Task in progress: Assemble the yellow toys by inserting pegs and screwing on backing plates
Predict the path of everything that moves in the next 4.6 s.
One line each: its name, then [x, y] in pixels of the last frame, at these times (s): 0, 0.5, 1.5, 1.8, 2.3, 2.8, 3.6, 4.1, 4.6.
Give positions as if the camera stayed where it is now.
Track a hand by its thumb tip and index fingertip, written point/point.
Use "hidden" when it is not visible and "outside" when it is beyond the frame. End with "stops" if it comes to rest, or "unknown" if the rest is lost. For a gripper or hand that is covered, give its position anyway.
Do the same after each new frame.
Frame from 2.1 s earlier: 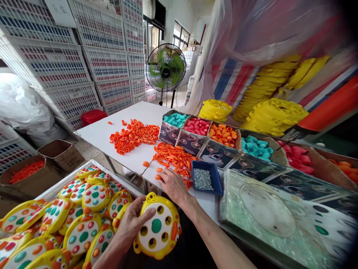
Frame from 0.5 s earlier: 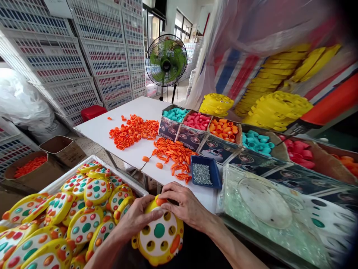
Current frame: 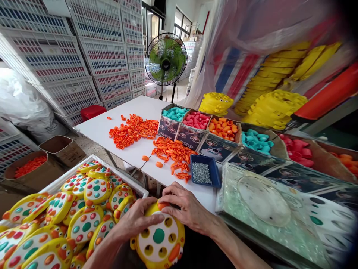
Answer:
yellow duck-shaped toy shell: [159, 236] [159, 236] [160, 214] [157, 204] [149, 214] [148, 215] [152, 218] [152, 222] [152, 223]
orange oval wing piece: [163, 205] [165, 207] [170, 193] [176, 189] [170, 212] [168, 214] [172, 219] [173, 225] [172, 228]
orange oval wing piece: [145, 158] [145, 158] [145, 158] [145, 158] [145, 158] [143, 157] [150, 191] [154, 193] [158, 200]
right hand: [161, 209]/[157, 206] [162, 214]/[160, 201] [169, 197]/[168, 192] [177, 190]/[174, 189] [164, 175]/[160, 170] [144, 160]/[141, 161] [150, 195]/[143, 191] [154, 196]/[148, 193] [155, 208]/[151, 196]

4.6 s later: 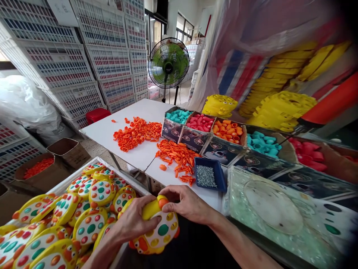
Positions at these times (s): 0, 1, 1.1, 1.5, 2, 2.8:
yellow duck-shaped toy shell: [157, 226] [166, 217] [166, 216] [165, 224] [164, 227] [169, 238]
orange oval wing piece: [177, 232] hidden hidden hidden hidden [191, 249]
orange oval wing piece: [163, 203] [176, 208] [177, 205] [176, 201] [176, 203] [182, 210]
left hand: [160, 217]/[163, 208] [169, 222]/[167, 219] [168, 220]/[167, 217] [169, 215]/[168, 212] [169, 217]/[168, 213] [176, 225]/[172, 221]
right hand: [160, 210]/[156, 199] [174, 213]/[167, 204] [174, 212]/[168, 201] [176, 205]/[172, 199] [175, 208]/[175, 203] [179, 217]/[177, 212]

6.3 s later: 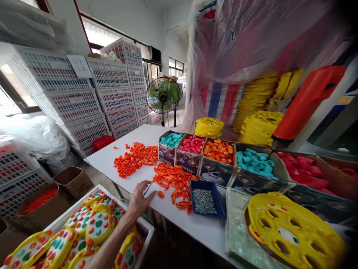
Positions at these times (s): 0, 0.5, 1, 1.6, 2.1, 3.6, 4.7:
orange oval wing piece: hidden [123, 177] [160, 203] [174, 227] [165, 212] [167, 202] [164, 193]
left hand: [153, 190]/[151, 182] [128, 176]/[126, 174] [164, 204]/[163, 201] [181, 231]/[173, 229] [161, 214]/[165, 211] [162, 196]/[164, 189] [159, 199]/[164, 197]

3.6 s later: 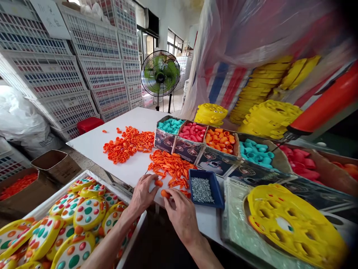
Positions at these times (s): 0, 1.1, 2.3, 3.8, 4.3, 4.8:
yellow duck-shaped toy shell: [288, 223] [288, 223] [288, 223] [288, 223] [287, 214] [296, 224]
orange oval wing piece: [166, 194] [161, 183] [155, 180] [156, 173] stops
left hand: [158, 185]/[160, 177] [155, 188]/[160, 186] [137, 194]/[139, 188] [155, 204]/[159, 197] [238, 230]/[243, 220] [281, 226]/[284, 211]
right hand: [167, 195]/[164, 191] [162, 184]/[160, 180] [158, 183]/[155, 176] [212, 230]/[204, 226] [316, 255]/[302, 234] outside

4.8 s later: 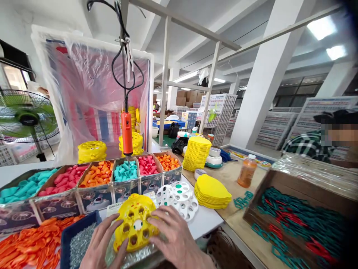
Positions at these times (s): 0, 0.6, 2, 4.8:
left hand: [124, 237]/[123, 222] [147, 212]/[149, 191] [147, 203]/[147, 190] [104, 258]/[109, 258]

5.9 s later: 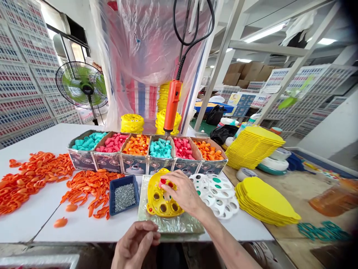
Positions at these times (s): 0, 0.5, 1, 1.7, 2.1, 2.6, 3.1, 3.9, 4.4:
teal peg: hidden hidden hidden hidden hidden [179, 150] [164, 189] [159, 194] [156, 197]
orange peg: hidden hidden hidden hidden hidden [136, 148] [133, 212] [140, 218] [147, 233]
right hand: [163, 184]/[160, 180] [161, 186]/[158, 181] [175, 173]/[172, 171] [165, 147]/[166, 143] [164, 146]/[166, 144] [180, 153]/[175, 149] [166, 188]/[163, 185] [152, 203]/[151, 201] [147, 243]/[139, 230]

